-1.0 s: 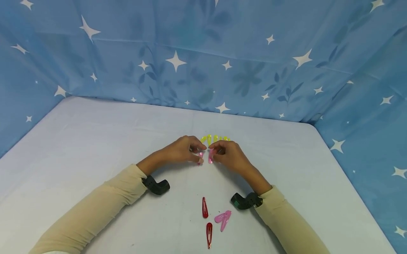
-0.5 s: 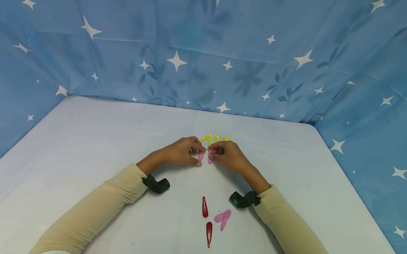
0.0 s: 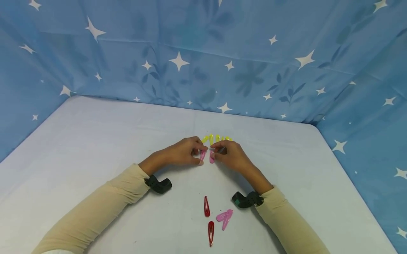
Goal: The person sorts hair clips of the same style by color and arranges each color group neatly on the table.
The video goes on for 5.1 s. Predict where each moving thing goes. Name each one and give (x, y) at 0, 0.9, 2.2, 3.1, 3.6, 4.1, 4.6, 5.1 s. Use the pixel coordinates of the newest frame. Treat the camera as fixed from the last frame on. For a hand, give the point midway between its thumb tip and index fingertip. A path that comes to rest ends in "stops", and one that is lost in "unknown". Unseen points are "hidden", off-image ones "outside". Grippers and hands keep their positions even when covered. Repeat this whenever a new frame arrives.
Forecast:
pink hair clip: (227, 220) (227, 220) (227, 220) (227, 220) (227, 220) (227, 220) (226, 216) (227, 211)
right hand: (215, 152) (221, 157) (233, 196) (236, 212) (231, 215) (230, 217) (232, 215) (233, 209)

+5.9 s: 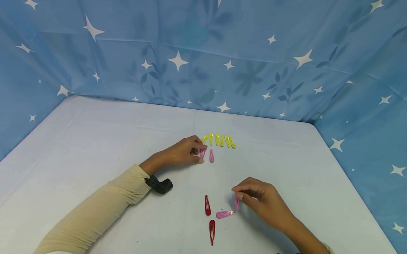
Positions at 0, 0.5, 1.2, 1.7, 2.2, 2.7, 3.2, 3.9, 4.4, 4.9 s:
pink hair clip: (237, 201) (241, 191) (238, 182) (234, 174) (229, 173) (228, 166) (221, 162) (219, 155) stops
right hand: (238, 195) (242, 184) (241, 178) (236, 169) (232, 168) (230, 162) (224, 157) (222, 151) stops

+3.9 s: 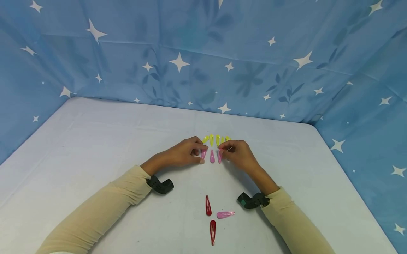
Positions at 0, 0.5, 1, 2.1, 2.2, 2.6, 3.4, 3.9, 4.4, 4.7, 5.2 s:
right hand: (223, 151) (222, 152) (223, 152) (231, 165) (231, 168) (230, 176) (227, 193) (225, 204) (221, 212) stops

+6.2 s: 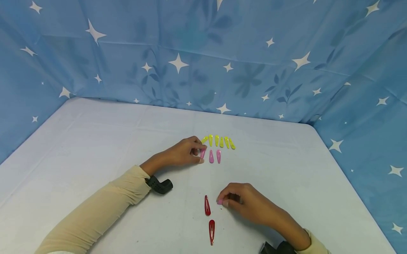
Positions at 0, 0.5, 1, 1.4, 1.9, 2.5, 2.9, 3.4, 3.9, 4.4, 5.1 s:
pink hair clip: (221, 202) (225, 194) (231, 184) (232, 174) (232, 166) (230, 161) (228, 158) stops
right hand: (223, 204) (227, 197) (231, 182) (233, 172) (234, 163) (233, 157) (231, 155) (229, 154) (229, 154) (230, 153) (230, 170)

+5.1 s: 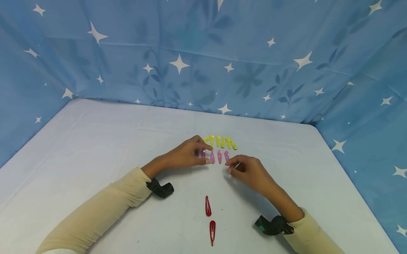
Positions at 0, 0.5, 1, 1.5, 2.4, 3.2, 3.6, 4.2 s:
red hair clip: (208, 207) (208, 207) (208, 207) (207, 206) (208, 207) (209, 198) (208, 193) (204, 189)
red hair clip: (212, 232) (212, 232) (212, 232) (212, 232) (213, 227) (217, 215) (215, 208) (213, 199)
left hand: (214, 157) (218, 183) (215, 202) (213, 210) (207, 205) (211, 199) (211, 199) (213, 190)
right hand: (231, 170) (224, 193) (220, 211) (212, 223) (214, 222) (217, 210) (215, 203) (214, 195)

